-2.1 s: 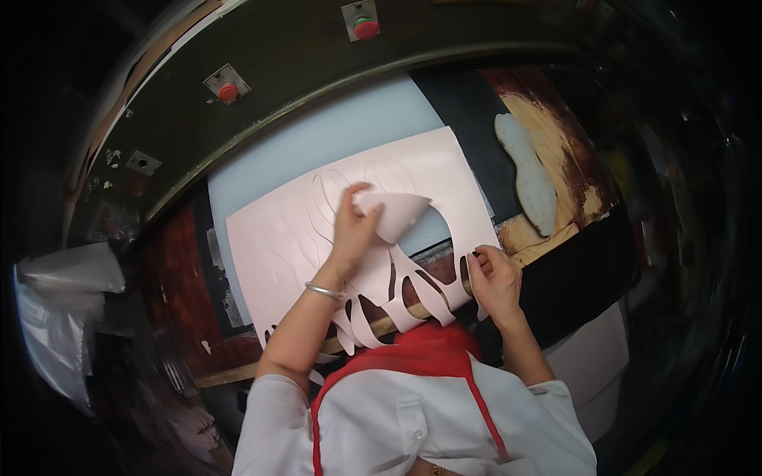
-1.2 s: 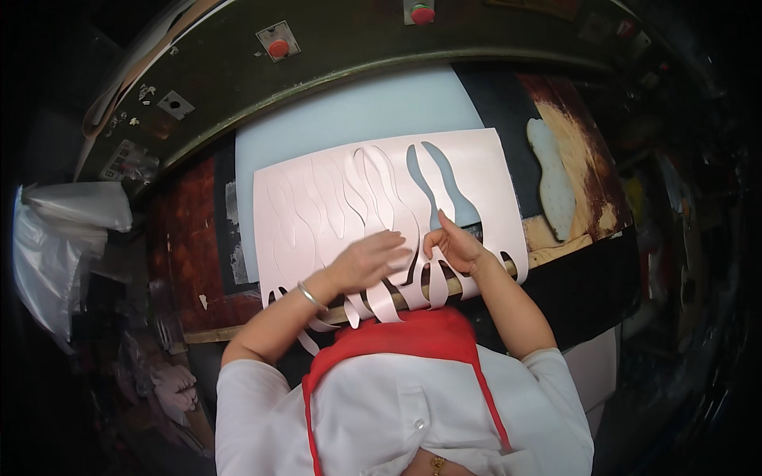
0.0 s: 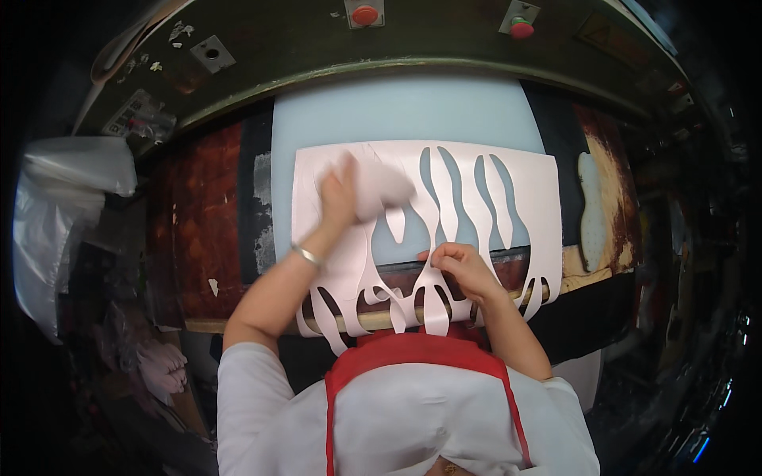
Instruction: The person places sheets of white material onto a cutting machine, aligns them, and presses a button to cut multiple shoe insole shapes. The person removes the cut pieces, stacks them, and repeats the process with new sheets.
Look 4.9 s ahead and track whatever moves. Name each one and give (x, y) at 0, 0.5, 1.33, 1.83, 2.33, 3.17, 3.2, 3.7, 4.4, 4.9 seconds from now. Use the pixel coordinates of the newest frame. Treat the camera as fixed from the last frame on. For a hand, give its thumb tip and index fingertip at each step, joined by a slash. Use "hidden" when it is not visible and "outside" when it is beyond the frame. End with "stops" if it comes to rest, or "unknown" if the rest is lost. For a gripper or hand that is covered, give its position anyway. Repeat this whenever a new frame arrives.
pale pink sheet with cut-out holes: (429, 232) (437, 238) (449, 233) (459, 224) (468, 221) (397, 231) (396, 234) (396, 237) (237, 431) outside
bunch of pink cut shoe pieces: (375, 184) (311, 187) (135, 159) (117, 232) (185, 240) (207, 210) (207, 210) (207, 210) hidden hidden
left hand: (354, 160)/(352, 181) (336, 235)/(346, 224) (104, 193)/(109, 178) (92, 241)/(96, 236) (237, 261)/(233, 246) (267, 290)/(258, 280) (264, 300)/(258, 289) (262, 423)/(249, 407) outside (441, 427)/(437, 425)
right hand: (433, 266)/(433, 271) (373, 287)/(375, 290) (436, 256)/(437, 251) (498, 246)/(498, 253) (513, 257)/(512, 257) (542, 245)/(546, 241) (541, 245)/(543, 241) (544, 186)/(541, 165) unknown

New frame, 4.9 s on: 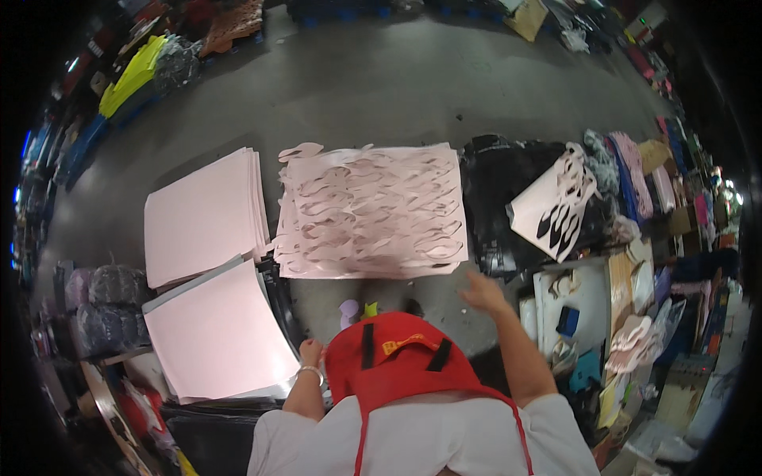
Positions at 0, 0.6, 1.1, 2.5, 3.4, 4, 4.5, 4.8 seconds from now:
large pale pink sheet: (202, 217) (202, 217) (202, 217) (193, 214) (137, 254) (345, 336) (388, 366) (334, 355)
left hand: (314, 340)/(318, 341) (309, 303)/(312, 306) (264, 261)/(269, 259) (195, 247)/(199, 252) (116, 306)/(116, 307) (197, 419)/(199, 413) (283, 437)/(297, 439) (229, 380)/(256, 384)
right hand: (460, 293)/(467, 275) (449, 298)/(449, 291) (381, 317)/(386, 308) (374, 309)/(380, 305) (294, 226)/(302, 220) (264, 404)/(251, 375) (333, 398)/(316, 381) outside

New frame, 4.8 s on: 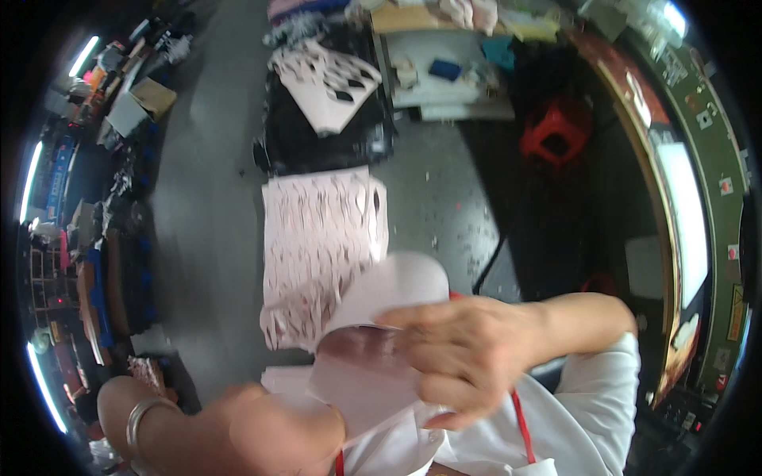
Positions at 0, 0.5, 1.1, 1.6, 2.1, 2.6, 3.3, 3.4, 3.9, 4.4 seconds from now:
large pale pink sheet: (375, 339) (405, 373) (503, 306) (613, 214) (712, 195) (666, 235) (659, 225) (664, 224) (673, 219) (681, 217)
insole-shaped cutting die: (686, 332) (686, 332) (686, 332) (686, 332) (686, 332) (686, 332) (686, 332) (686, 332) (686, 332) (670, 349)
left hand: (305, 437)/(316, 420) (364, 456)/(406, 424) (660, 322)/(639, 285) (651, 48)/(644, 42) unknown
right hand: (434, 411)/(449, 371) (541, 425)/(543, 416) (601, 352)/(604, 332) (627, 284)/(632, 270) (680, 287)/(676, 285) (672, 325)/(670, 324) (666, 320)/(662, 325) (676, 313)/(672, 318) (690, 293)/(689, 300) (656, 351)/(670, 355)

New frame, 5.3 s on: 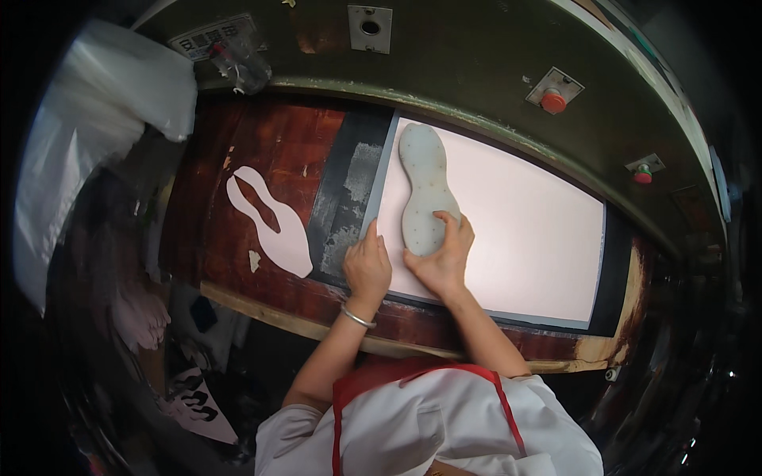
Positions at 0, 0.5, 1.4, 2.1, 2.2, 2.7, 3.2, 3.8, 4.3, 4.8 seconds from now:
large pale pink sheet: (494, 226) (486, 257) (482, 306) (453, 342) (451, 341) (456, 333) (452, 326) stops
insole-shaped cutting die: (427, 190) (416, 199) (416, 199) (394, 274) (403, 288) (433, 333) (449, 355) (449, 355) (426, 364) (457, 406)
sliding wooden press table with cutting board: (458, 244) (457, 264) (449, 310) (414, 382) (409, 389) (409, 389) (441, 369) (451, 360) (426, 387) (417, 394)
left hand: (379, 239)/(376, 219) (369, 262)/(362, 241) (365, 306)/(359, 307) (335, 357)/(338, 349) (334, 362)/(336, 354) (335, 356)/(337, 348) (354, 354)/(352, 353) (360, 329)/(353, 331) (338, 394)/(333, 395) (337, 421)/(332, 421)
right hand: (409, 247)/(439, 209) (569, 250)/(601, 250) (494, 372)/(496, 369) (357, 378)/(387, 362) (368, 395)/(412, 370) (399, 386)/(438, 382) (616, 370)/(638, 386) (481, 393)/(484, 390) (407, 384)/(439, 368) (427, 434)/(471, 420)

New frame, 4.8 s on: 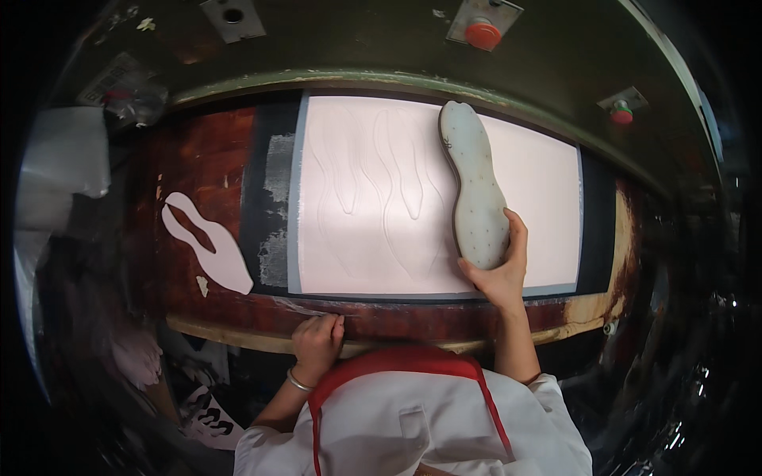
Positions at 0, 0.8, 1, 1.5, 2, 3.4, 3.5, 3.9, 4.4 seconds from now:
insole-shaped cutting die: (475, 187) (471, 124) (471, 124) (471, 124) (465, 171) hidden hidden (509, 138) (519, 179)
sliding wooden press table with cutting board: (423, 220) (436, 159) (435, 142) (457, 167) (443, 226) (441, 179) (446, 172) (460, 183) (444, 243)
left hand: (341, 319)/(335, 323) (323, 180)/(318, 191) (319, 146)/(314, 157) (318, 182)/(312, 196) (321, 315)/(316, 323) (304, 178)/(298, 189) (305, 174)/(298, 187) (307, 206)/(297, 224) (320, 337)/(314, 347)
right hand: (462, 259)/(503, 206) (601, 81)/(641, 105) (594, 89)/(635, 109) (524, 219)/(524, 219) (451, 234)/(492, 183) (573, 91)/(617, 95) (570, 112)/(611, 115) (530, 232)/(530, 232) (508, 243)/(548, 194)

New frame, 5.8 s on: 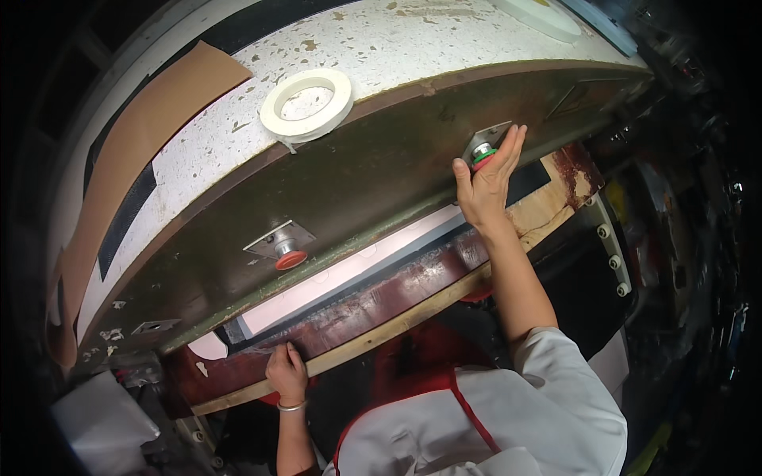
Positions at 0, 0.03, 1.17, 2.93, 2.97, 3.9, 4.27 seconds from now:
large pale pink sheet: (351, 269) (351, 269) (267, 178) (335, 203) (336, 204) (342, 210) (340, 220)
sliding wooden press table with cutting board: (375, 292) (376, 293) (368, 220) stops
bunch of pink cut shoe pieces: hidden hidden hidden (437, 175) (440, 174) (407, 226) (180, 206)
left hand: (290, 350)/(291, 356) (291, 348)/(292, 354) (248, 232)/(240, 233) (430, 164)/(434, 160) (436, 171)/(438, 162) (425, 231)/(417, 211) (189, 227)/(192, 210)
right hand: (453, 157)/(515, 125) (454, 161)/(514, 127) (414, 105)/(429, 87) (464, 194)/(441, 188) (463, 193)/(441, 187) (435, 229)/(414, 222) (433, 250)/(414, 242)

